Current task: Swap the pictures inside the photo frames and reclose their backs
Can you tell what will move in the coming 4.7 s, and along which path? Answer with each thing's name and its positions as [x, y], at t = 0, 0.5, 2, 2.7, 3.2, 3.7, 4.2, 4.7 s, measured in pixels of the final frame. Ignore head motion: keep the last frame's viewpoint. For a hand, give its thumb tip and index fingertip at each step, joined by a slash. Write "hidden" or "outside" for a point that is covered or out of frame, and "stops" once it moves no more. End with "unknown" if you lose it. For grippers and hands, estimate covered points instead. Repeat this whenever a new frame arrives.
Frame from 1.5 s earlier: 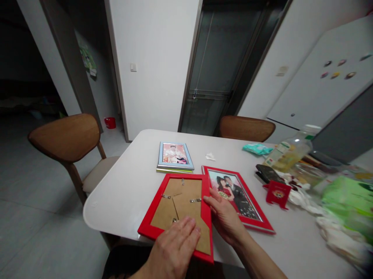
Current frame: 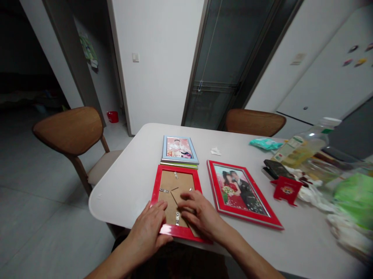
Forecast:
brown backing board with stand: [178, 198] [177, 198] [178, 199] [147, 190] [135, 194] [128, 192] stops
purple wedding photo with cream back: hidden hidden hidden [183, 199] [181, 199] [181, 193] [150, 189] [154, 192]
left hand: [169, 240]/[167, 225] [168, 239]/[167, 224] [168, 239]/[169, 211] [135, 190]/[132, 176] [123, 193]/[121, 180] [197, 225]/[202, 198] [137, 196]/[135, 181] [136, 202]/[136, 188]
right hand: [184, 211]/[178, 205] [173, 209]/[169, 208] [182, 209]/[181, 195] [193, 192]/[194, 182] [202, 196]/[202, 178] [199, 186]/[204, 171] [203, 191]/[205, 179] [197, 191]/[197, 180]

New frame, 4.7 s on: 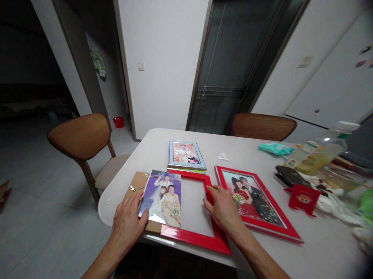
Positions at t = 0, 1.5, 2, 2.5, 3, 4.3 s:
brown backing board with stand: [138, 194] [138, 194] [138, 194] [138, 194] [141, 201] [192, 204]
purple wedding photo with cream back: [162, 198] [195, 203] [192, 201] [190, 203] [189, 202] hidden
left hand: [144, 208]/[145, 194] [180, 228]/[180, 204] [182, 234]/[181, 210] [178, 224]/[181, 216] [137, 226]/[137, 202] [185, 234]/[186, 211]
right hand: [207, 197]/[206, 186] [208, 191]/[205, 179] [203, 187]/[197, 179] [199, 193]/[198, 186] [172, 199]/[169, 190] [205, 221]/[199, 207]

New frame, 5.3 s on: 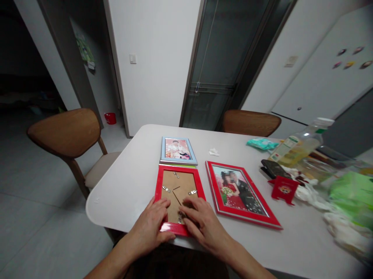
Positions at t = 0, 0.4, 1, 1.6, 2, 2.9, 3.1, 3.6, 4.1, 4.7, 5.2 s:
red photo frame: [180, 198] [180, 198] [180, 198] [180, 198] [181, 200] [191, 188] [209, 190] [241, 186] [236, 187] [240, 190] [240, 190]
brown backing board with stand: [180, 196] [180, 198] [179, 197] [179, 198] [180, 199] [190, 185] [206, 182] hidden hidden hidden hidden
light blue photo frame: [178, 150] [178, 150] [178, 150] [178, 150] [178, 150] [178, 150] [178, 150] [178, 150] [178, 150] [176, 157] [174, 175]
pink portrait photo with cream back: [178, 150] [178, 150] [178, 150] [178, 150] [178, 150] [178, 150] [178, 150] [178, 150] [178, 150] [176, 156] [176, 177]
left hand: [173, 239]/[169, 225] [172, 239]/[169, 224] [171, 239]/[170, 224] [172, 240]/[169, 224] [171, 239]/[170, 224] [184, 227]/[180, 223] [206, 222]/[194, 203] [227, 206]/[221, 185] [203, 191]/[199, 175] [172, 174]/[170, 175] [167, 195]/[168, 182]
right hand: [187, 217]/[179, 210] [197, 195]/[192, 194] [164, 192]/[165, 196] [168, 188]/[163, 189] [176, 172]/[178, 175] [186, 198]/[175, 194] [204, 194]/[194, 187] [256, 185]/[254, 178] [239, 177]/[236, 169] [176, 173]/[174, 167] [191, 173]/[192, 158]

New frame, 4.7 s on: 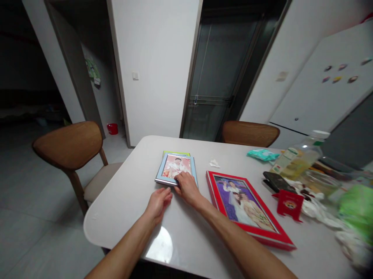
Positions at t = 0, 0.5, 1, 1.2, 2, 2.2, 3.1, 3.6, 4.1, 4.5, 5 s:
light blue photo frame: [177, 170] [175, 190] [175, 223] [175, 225] [177, 220] [176, 219] [178, 221] [178, 220] [177, 218] [177, 218] [179, 220]
brown backing board with stand: hidden hidden [173, 231] [173, 228] [171, 222] [170, 222] [170, 221] [169, 224] [172, 221] [173, 222] [141, 212]
pink portrait photo with cream back: [177, 168] [177, 192] hidden hidden hidden hidden hidden hidden hidden hidden [180, 217]
left hand: [172, 188]/[171, 189] [167, 212]/[168, 198] [189, 272]/[198, 256] [189, 274]/[200, 260] [165, 266]/[164, 250] [165, 266]/[164, 249] [165, 265]/[166, 246] [165, 263]/[166, 248] [163, 263]/[165, 247] [165, 257]/[164, 225] [134, 208]/[132, 198]
right hand: [177, 186]/[175, 180] [191, 189]/[192, 173] [195, 217]/[196, 197] [196, 219]/[194, 203] [189, 209]/[184, 204] [167, 214]/[163, 214] [175, 191]/[174, 193] [175, 222]/[168, 216] [174, 232]/[172, 226] [180, 225]/[175, 210] [185, 211]/[184, 197]

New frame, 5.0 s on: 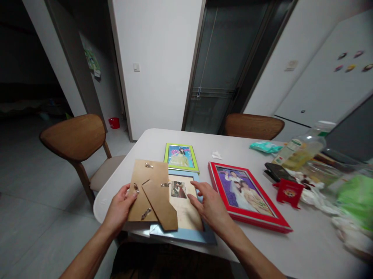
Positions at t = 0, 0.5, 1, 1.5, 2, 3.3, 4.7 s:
brown backing board with stand: [150, 192] [139, 196] [130, 196] [130, 196] [130, 196] [130, 196] [127, 197]
pink portrait photo with cream back: [184, 201] [181, 202] [185, 198] [152, 188] [154, 196] [185, 203] [179, 199]
left hand: [140, 193]/[138, 185] [127, 194]/[123, 182] [196, 229]/[192, 199] [146, 198]/[144, 182] [136, 208]/[136, 197] [167, 214]/[166, 196] [149, 226]/[152, 202]
right hand: [189, 196]/[188, 184] [200, 199]/[199, 183] [203, 192]/[206, 176] [202, 195]/[203, 182] [198, 198]/[197, 188] [198, 189]/[197, 177] [173, 199]/[171, 188]

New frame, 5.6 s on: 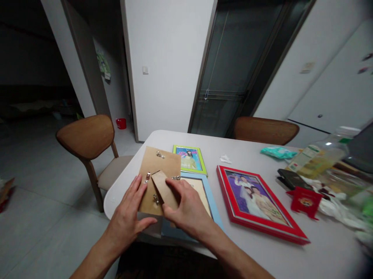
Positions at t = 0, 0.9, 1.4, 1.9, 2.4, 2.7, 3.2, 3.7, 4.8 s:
brown backing board with stand: [159, 183] [189, 201] [189, 198] stops
left hand: [154, 214]/[150, 184] [177, 221]/[183, 208] [181, 246]/[178, 226] [181, 244]/[177, 226] [180, 243]/[177, 226] [181, 243]/[177, 227] [180, 239]/[179, 226] [180, 238]/[177, 226] [179, 236]/[177, 226]
right hand: [166, 205]/[164, 181] [198, 222]/[189, 207] [193, 223]/[185, 219] [185, 221]/[181, 218] [194, 228]/[182, 224] [193, 232]/[182, 226] [193, 222]/[184, 214] [192, 218]/[183, 216] [204, 199]/[202, 203]

